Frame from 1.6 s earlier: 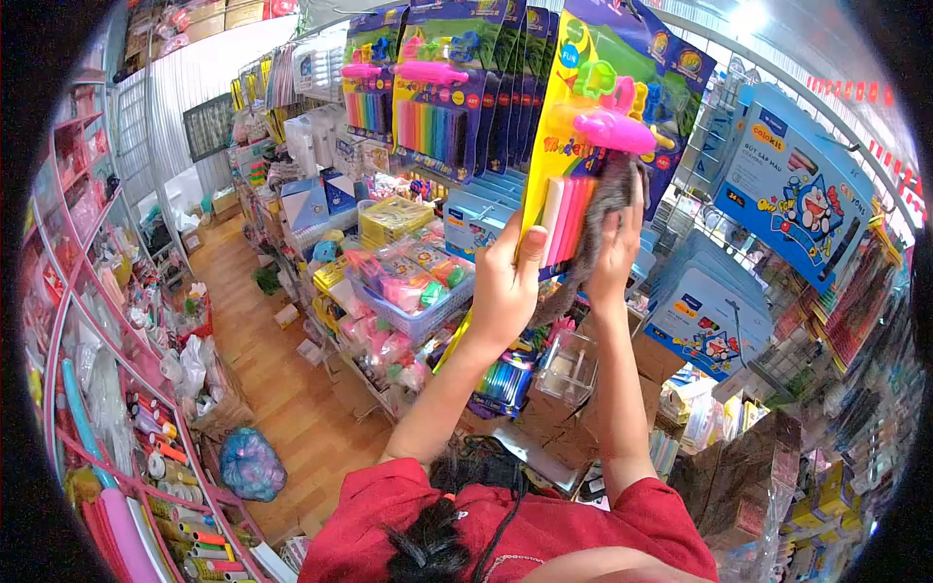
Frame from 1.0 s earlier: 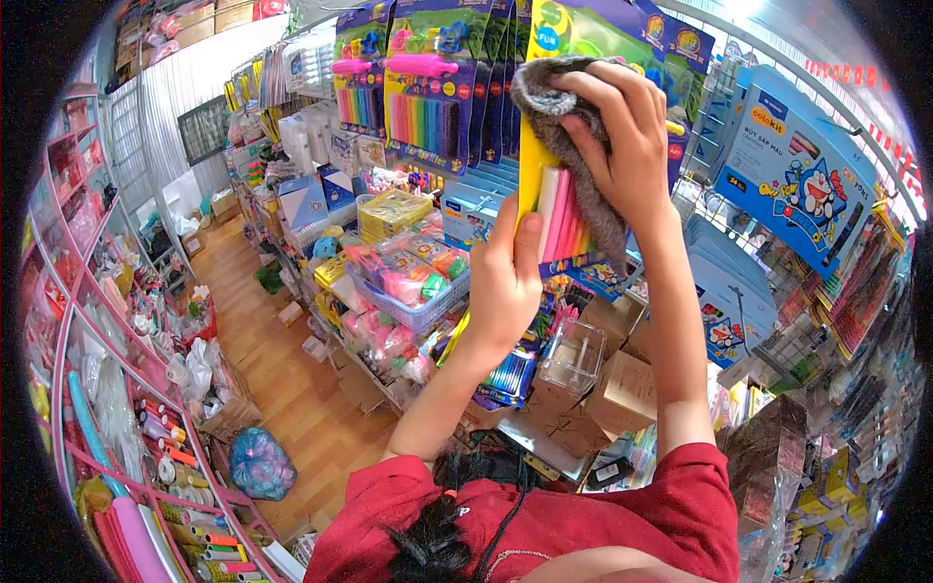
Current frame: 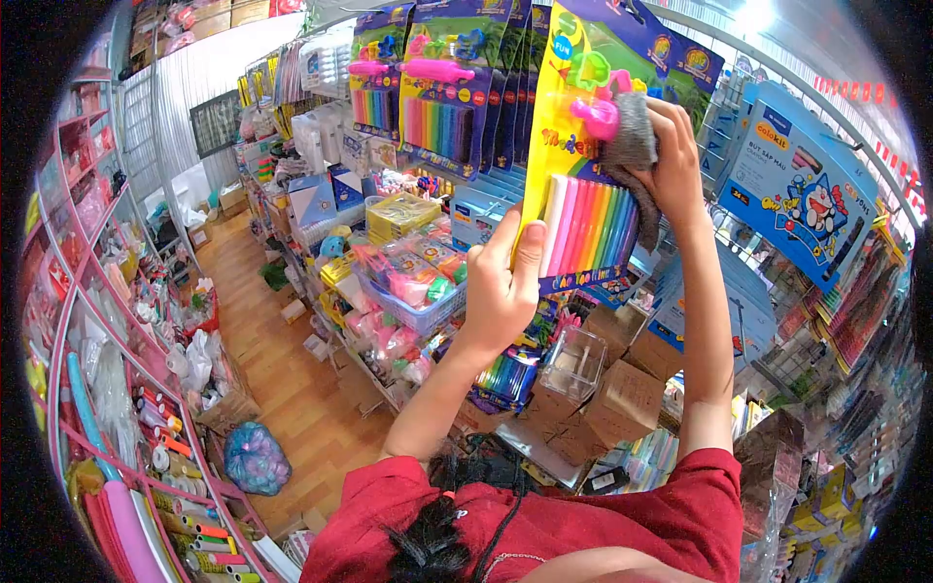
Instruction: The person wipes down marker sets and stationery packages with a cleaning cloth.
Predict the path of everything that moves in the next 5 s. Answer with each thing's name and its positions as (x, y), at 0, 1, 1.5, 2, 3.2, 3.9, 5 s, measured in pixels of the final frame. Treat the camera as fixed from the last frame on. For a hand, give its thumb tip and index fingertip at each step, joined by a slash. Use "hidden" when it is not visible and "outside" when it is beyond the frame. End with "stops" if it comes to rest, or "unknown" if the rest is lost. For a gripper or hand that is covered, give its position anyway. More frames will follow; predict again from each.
modelling clay pack with pink roller: (598, 143) (602, 137) (600, 132) (595, 130) (582, 128) (571, 144) (553, 142)
grey cleaning cloth: (634, 149) (650, 136) (654, 94) (621, 75) (565, 259) (603, 125) (569, 243)
left hand: (541, 222)/(545, 224) (540, 227)/(532, 241) (532, 223)/(531, 217) (543, 219)/(538, 198) (521, 273)/(542, 185) (534, 304)/(559, 227) (538, 271)/(545, 211)
right hand: (623, 145)/(634, 105) (662, 107)/(656, 78) (627, 61)/(636, 30) (596, 53)/(613, 11) (564, 261)/(571, 198) (599, 46)/(611, 29) (558, 219)/(568, 164)

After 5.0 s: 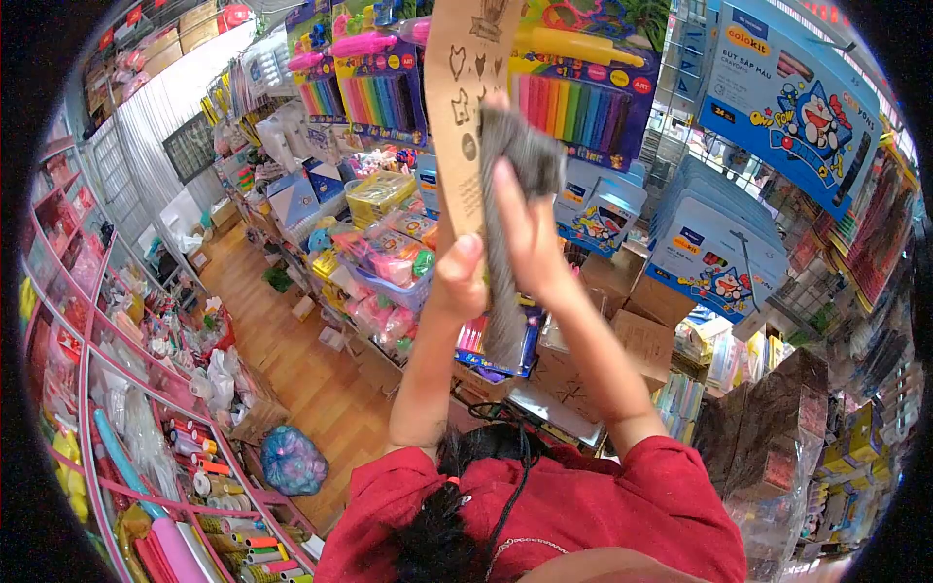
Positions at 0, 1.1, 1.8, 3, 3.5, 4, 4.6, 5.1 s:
modelling clay pack with pink roller: (469, 87) (533, 84) (543, 69) (549, 66) (563, 66) (547, 86) (556, 95) (552, 107)
grey cleaning cloth: (513, 197) (534, 353) (528, 273) (510, 125) (510, 122) (511, 123) (503, 174) (468, 182)
left hand: (471, 238)/(486, 165) (558, 250)/(501, 135) (516, 301)/(511, 245) (514, 98)/(472, 64) (520, 91)/(497, 61) (506, 82)/(480, 57) (484, 119)/(434, 86) (436, 117)/(447, 106)
right hand: (493, 172)/(496, 108) (531, 302)/(516, 293) (671, 241)/(697, 201) (590, 128)/(539, 106) (591, 131)/(542, 104) (588, 135)/(528, 112) (614, 134)/(565, 100) (619, 139)/(574, 113)

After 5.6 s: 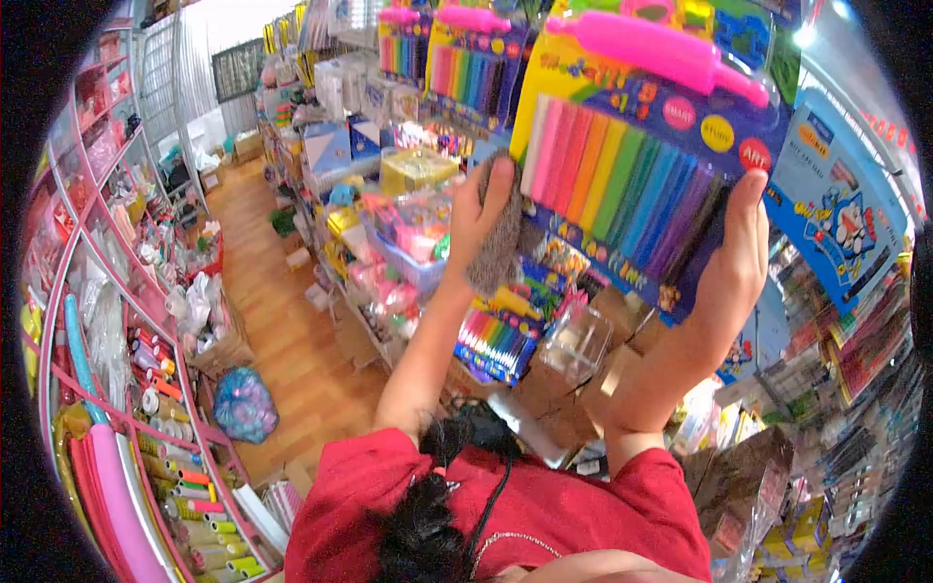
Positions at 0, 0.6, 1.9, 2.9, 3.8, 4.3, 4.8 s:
modelling clay pack with pink roller: (649, 117) (578, 108) (510, 312) (518, 298) stops
grey cleaning cloth: (496, 230) (401, 209) (436, 339) (456, 304) (432, 322) (427, 319) (423, 324)
modelling clay pack with yellow roller: hidden (743, 82) (743, 82) (743, 82) (667, 114) (656, 114) (656, 96)
left hand: (504, 156)/(514, 188) (364, 165)/(401, 156) (452, 315)/(453, 313) (461, 305)/(459, 298) (434, 310)/(421, 300) (423, 305)/(416, 299) (423, 306)/(421, 306)
right hand: (756, 171)/(714, 162) (701, 150)/(663, 134) (537, 371)/(526, 360) (533, 388)/(521, 380) (689, 167)/(722, 168) (672, 160)/(649, 156) (702, 171)/(675, 157)

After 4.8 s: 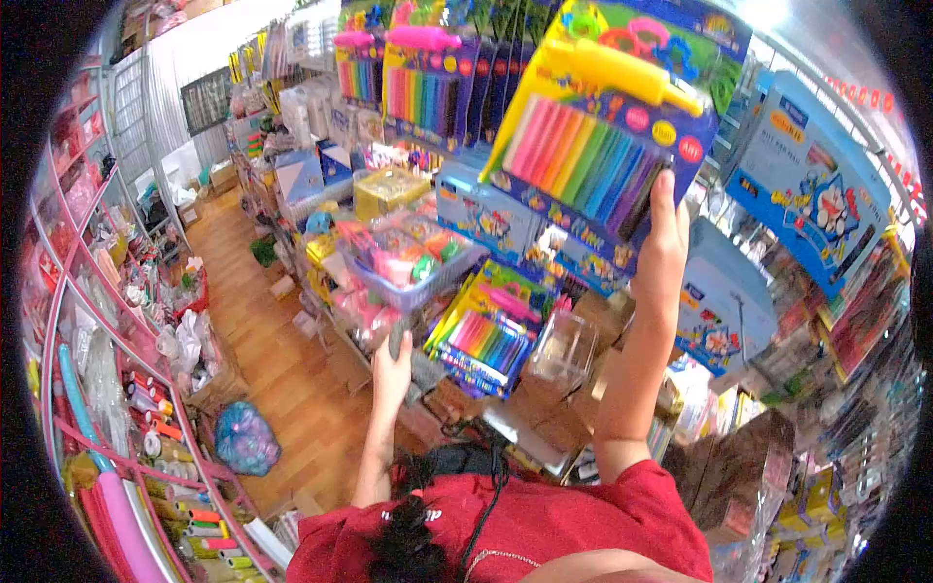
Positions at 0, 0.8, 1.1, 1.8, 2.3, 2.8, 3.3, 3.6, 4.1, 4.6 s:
grey cleaning cloth: (408, 350) (407, 310) (618, 206) (527, 162) (575, 148) (594, 207) (583, 207) (548, 154) (572, 168) (597, 173)
modelling clay pack with yellow roller: (612, 109) (592, 124) (590, 98) (595, 121) (594, 106) (600, 119) (609, 116) (604, 126) (605, 109) (601, 109)
left hand: (406, 333)/(404, 332) (399, 309)/(398, 304) (639, 277)/(638, 194) (536, 119)/(517, 114) (601, 178)/(554, 117) (606, 256)/(592, 184) (612, 265)/(603, 194) (573, 145)/(574, 141) (625, 204)/(624, 163) (625, 210)/(628, 184)
right hand: (670, 176)/(642, 162) (673, 196)/(657, 174) (665, 220)/(624, 190) (656, 206)/(634, 179) (629, 203)/(596, 189) (660, 208)/(620, 181) (661, 210)/(623, 201) (635, 216)/(613, 214) (633, 205)/(620, 175) (602, 219)/(606, 191)

